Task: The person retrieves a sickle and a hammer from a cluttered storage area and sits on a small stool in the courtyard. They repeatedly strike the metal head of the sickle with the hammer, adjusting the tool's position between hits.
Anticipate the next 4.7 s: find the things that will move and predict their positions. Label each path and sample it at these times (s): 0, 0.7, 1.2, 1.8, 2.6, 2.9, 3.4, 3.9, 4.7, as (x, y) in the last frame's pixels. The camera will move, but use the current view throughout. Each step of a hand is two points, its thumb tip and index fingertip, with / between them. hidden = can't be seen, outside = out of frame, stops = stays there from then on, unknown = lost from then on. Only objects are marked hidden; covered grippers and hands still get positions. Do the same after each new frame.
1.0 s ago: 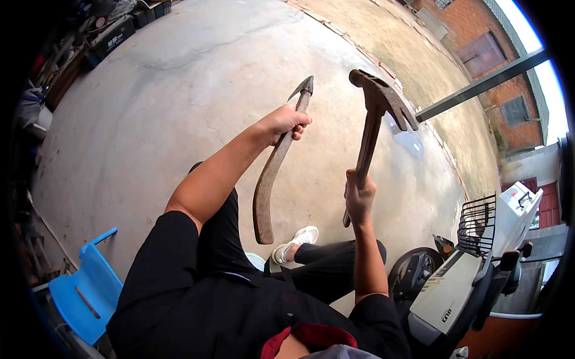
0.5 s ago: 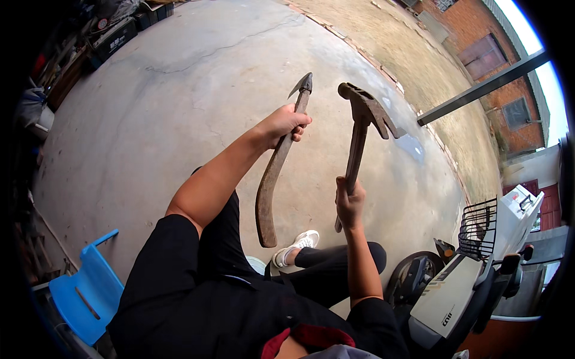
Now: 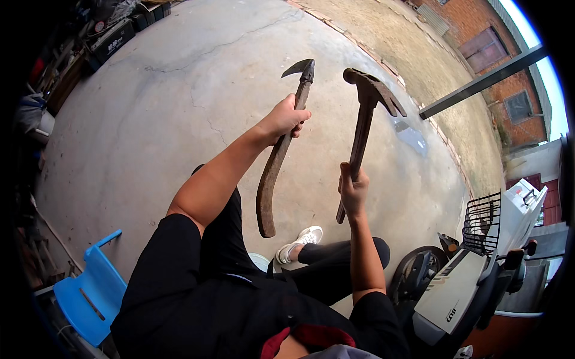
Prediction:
sickle with dark blade and wooden handle: (289, 130) (299, 135) (335, 144) (333, 150) (295, 113) (298, 111) (296, 106) (318, 106) (298, 123)
claw hammer with reddish wooden handle: (363, 130) (349, 132) (380, 118) (390, 130) (328, 167) (298, 196) (294, 206) stops
left hand: (314, 114)/(306, 109) (322, 125)/(316, 120) (335, 152)/(330, 142) (336, 157)/(329, 148) (308, 100)/(300, 104) (310, 105)/(301, 108) (308, 101)/(300, 103) (293, 71)/(278, 65) (269, 80)/(265, 91)
right hand: (341, 164)/(341, 172) (333, 166)/(335, 171) (356, 139)/(353, 144) (370, 142)/(363, 148) (318, 166)/(316, 170) (295, 189)/(292, 194) (306, 151)/(292, 155) (332, 162)/(339, 159) (328, 179)/(337, 190)

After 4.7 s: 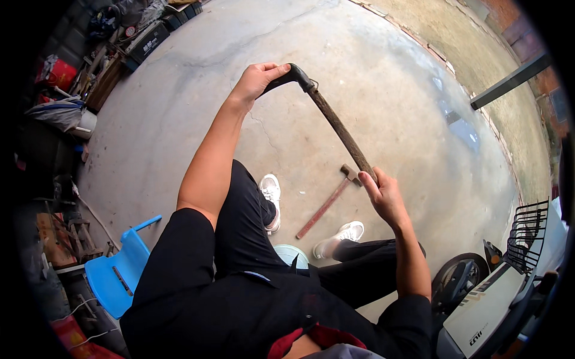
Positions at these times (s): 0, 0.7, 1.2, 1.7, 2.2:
left hand: (290, 65)/(289, 77) (281, 55)/(282, 69) (284, 57)/(280, 75) (276, 48)/(260, 73) (280, 51)/(266, 76)

